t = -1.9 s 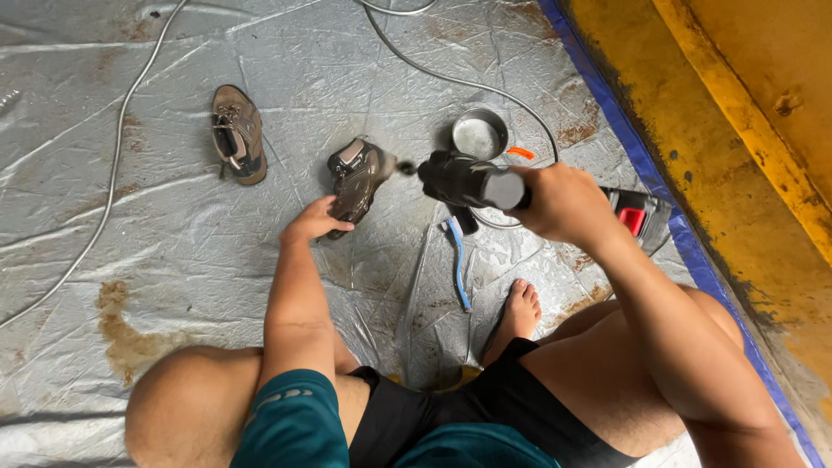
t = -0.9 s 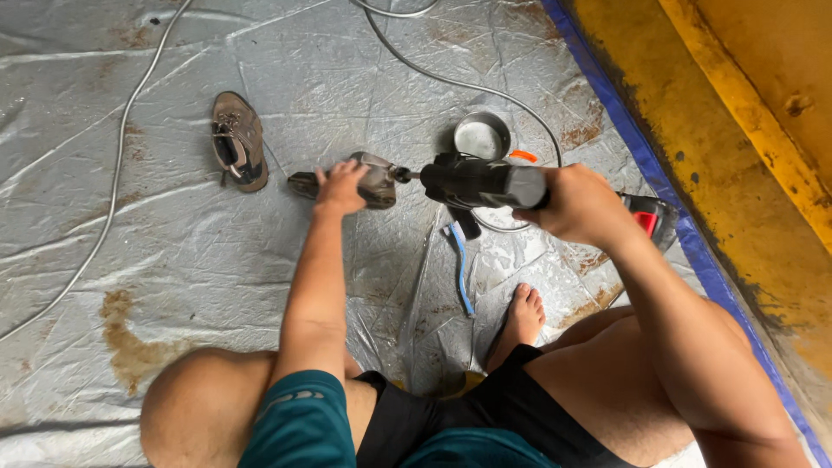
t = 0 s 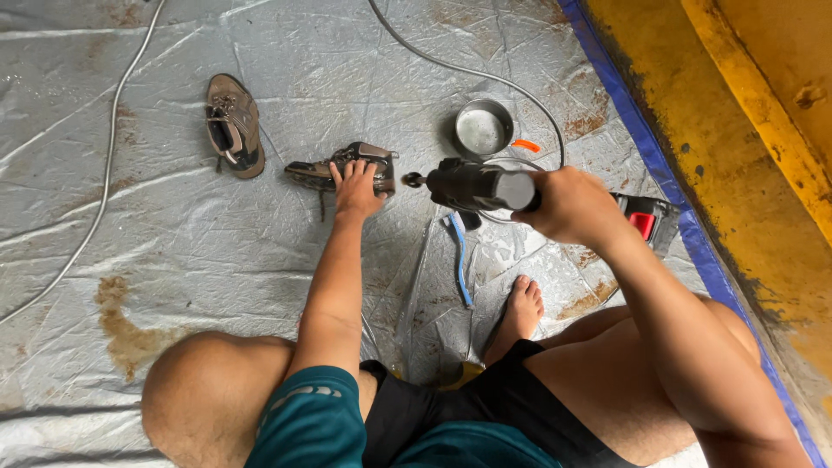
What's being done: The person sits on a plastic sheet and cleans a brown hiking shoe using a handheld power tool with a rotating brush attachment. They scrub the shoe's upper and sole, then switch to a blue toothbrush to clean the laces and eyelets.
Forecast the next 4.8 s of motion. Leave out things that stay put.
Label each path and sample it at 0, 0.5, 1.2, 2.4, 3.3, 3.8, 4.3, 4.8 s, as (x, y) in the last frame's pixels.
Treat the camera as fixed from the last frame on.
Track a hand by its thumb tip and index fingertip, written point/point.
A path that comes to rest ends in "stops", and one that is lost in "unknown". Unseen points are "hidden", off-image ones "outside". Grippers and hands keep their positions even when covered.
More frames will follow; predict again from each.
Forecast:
wet brown hiking shoe: (343, 172) (340, 178) (335, 195) (371, 144) (376, 152) (387, 162) (373, 162) (349, 160)
black cordless pressure washer gun: (507, 190) (511, 190) (528, 192) (520, 198) (535, 179) (529, 187) (526, 161) (523, 165)
left hand: (384, 195)/(375, 168) (386, 183)/(376, 156) (398, 193)/(385, 186) (387, 174)/(371, 176) (380, 188)/(370, 167) (403, 212)/(385, 183) (383, 187)/(358, 172) (336, 180)/(343, 186)
right hand: (511, 218)/(524, 203) (518, 218)/(527, 195) (535, 223)/(550, 200) (533, 226)/(536, 197) (542, 211)/(557, 192) (545, 218)/(555, 194) (530, 195)/(552, 176) (522, 198)/(544, 183)

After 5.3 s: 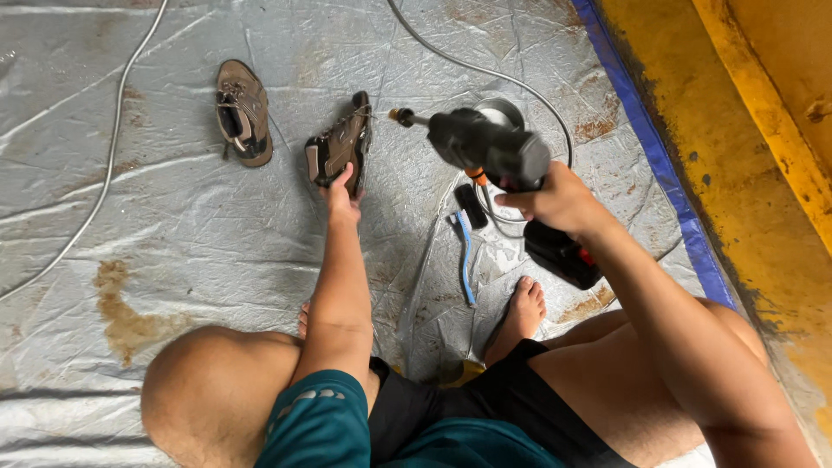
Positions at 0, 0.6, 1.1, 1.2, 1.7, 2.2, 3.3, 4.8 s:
black cordless pressure washer gun: (510, 159) (478, 231) (475, 219) (475, 220) (479, 220) (471, 216) (483, 190) (496, 163)
left hand: (353, 158)/(325, 179) (344, 166)/(332, 185) (343, 164)/(337, 181) (345, 163)/(339, 181) (346, 175)/(338, 190) (339, 187)/(302, 194) (367, 159)/(361, 129) (360, 179)/(351, 147)
right hand: (492, 201)/(509, 205) (503, 253)/(487, 231) (497, 247)/(486, 221) (495, 246)/(485, 224) (492, 245)/(496, 227) (493, 242)/(483, 214) (499, 221)/(493, 187) (511, 194)/(513, 172)

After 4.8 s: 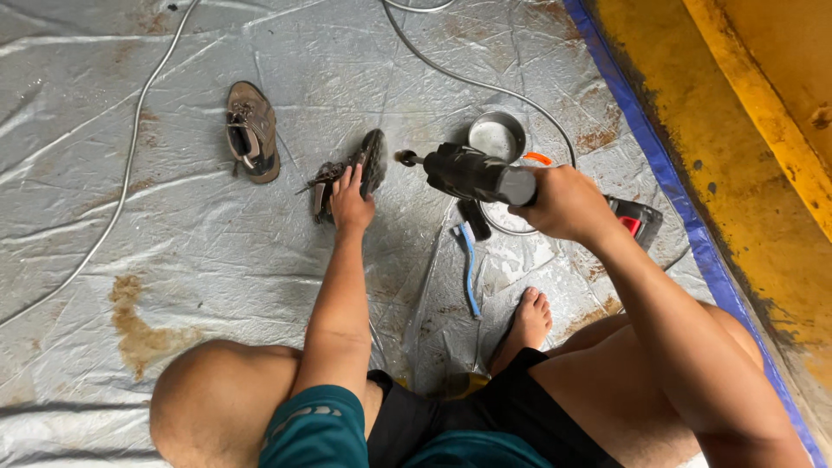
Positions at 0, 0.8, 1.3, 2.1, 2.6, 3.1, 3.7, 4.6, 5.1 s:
wet brown hiking shoe: (355, 175) (357, 176) (354, 177) (369, 155) (356, 145) (348, 153) (346, 164) (356, 171) (355, 169)
black cordless pressure washer gun: (501, 182) (501, 199) (500, 222) (531, 170) (543, 180) (532, 176) (523, 195) (497, 217) (499, 220)
left hand: (368, 196)/(358, 165) (343, 204)/(330, 199) (362, 190)/(361, 175) (386, 154)/(378, 119) (359, 146)/(346, 106) (355, 152)/(327, 120) (355, 156)/(321, 130) (351, 197)/(352, 220) (360, 189)/(343, 209)
right hand: (516, 212)/(517, 190) (511, 227)/(517, 204) (511, 249)/(518, 229) (541, 204)/(546, 172) (546, 218)/(560, 205) (534, 215)/(558, 200) (532, 233)/(548, 209) (514, 247)/(514, 220) (511, 253)/(509, 215)

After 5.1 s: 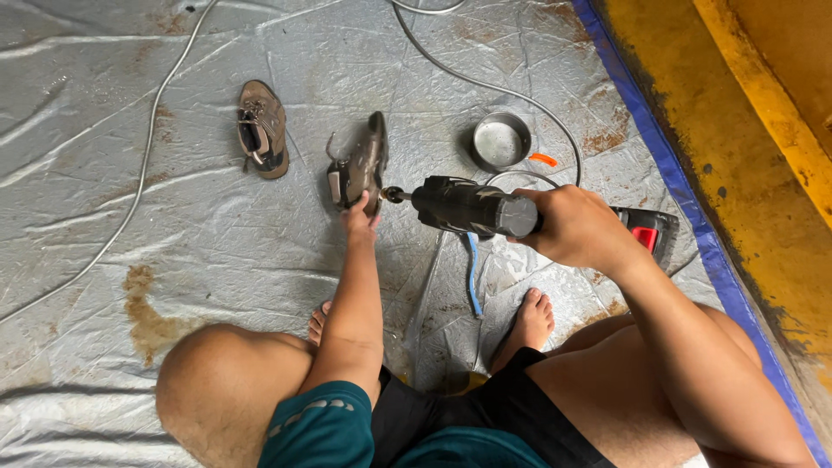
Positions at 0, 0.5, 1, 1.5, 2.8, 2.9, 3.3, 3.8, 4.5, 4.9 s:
wet brown hiking shoe: (363, 165) (395, 171) (386, 168) (388, 173) (385, 192) (384, 193) (389, 187) stops
black cordless pressure washer gun: (499, 212) (514, 212) (513, 191) (518, 195) (517, 211) (516, 217) (516, 190) (525, 185) (514, 180) (521, 209)
left hand: (367, 185)/(350, 205) (394, 209)/(373, 190) (390, 202)/(361, 179) (389, 189)/(374, 174) (372, 170)/(382, 156) (370, 172)/(372, 153) (383, 185)/(371, 168) (399, 207)/(372, 187) (465, 218)/(449, 209) (486, 195)/(481, 189)
right hand: (510, 244)/(509, 207) (528, 242)/(531, 213) (532, 228)/(532, 194) (530, 228)/(542, 208) (530, 239)/(529, 211) (533, 243)/(530, 216) (530, 221)/(534, 191) (534, 216)/(557, 215) (504, 202)/(514, 199) (512, 215)/(514, 219)

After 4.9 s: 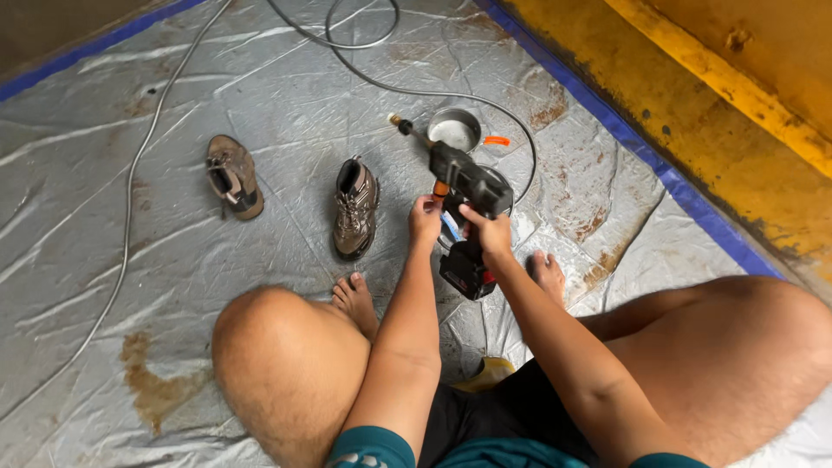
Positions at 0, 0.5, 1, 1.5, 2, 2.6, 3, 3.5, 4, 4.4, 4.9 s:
black cordless pressure washer gun: (473, 202) (529, 187) (523, 181) stops
blue long-handled brush: (452, 231) (452, 231) (452, 231) (450, 249) (417, 223) (389, 207) (401, 214) (391, 204) (390, 198) stops
left hand: (440, 199)/(435, 195) (409, 232)/(405, 226) (410, 245)/(402, 232) (419, 243)/(412, 236) (407, 206)/(402, 210) (378, 193)/(369, 188) (391, 205)/(382, 196) (388, 202)/(383, 199) (381, 198)/(378, 195) stops
right hand: (462, 206)/(466, 210) (531, 182)/(521, 186) (507, 187)/(532, 198) (443, 251)/(452, 241) (429, 230)/(421, 221) (394, 213)/(391, 214) (394, 212)/(395, 211) (392, 213)/(396, 199) (388, 205)/(392, 195) stops

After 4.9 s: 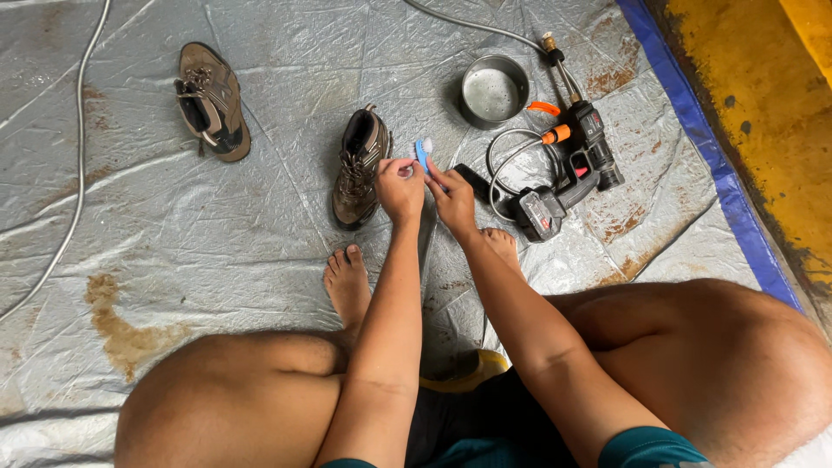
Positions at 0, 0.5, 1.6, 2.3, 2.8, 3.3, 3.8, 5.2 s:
wet brown hiking shoe: (360, 166) (360, 166) (360, 166) (360, 166) (357, 169) (370, 157) (416, 172) (417, 174)
blue long-handled brush: (430, 175) (431, 183) (426, 179) (452, 179) (439, 179) (452, 152) (451, 165) (438, 159)
left hand: (416, 164)/(413, 162) (416, 171)/(410, 168) (412, 165)/(410, 161) (391, 143)/(391, 144) (366, 145)/(356, 133) (401, 170)/(390, 175) (421, 201)/(422, 192) (429, 182)/(421, 157)
right hand: (424, 177)/(430, 160) (427, 181)/(431, 164) (421, 176)/(427, 158) (441, 170)/(448, 159) (435, 175)/(437, 165) (422, 155)/(438, 144) (445, 177)/(450, 174) (429, 169)/(432, 156)

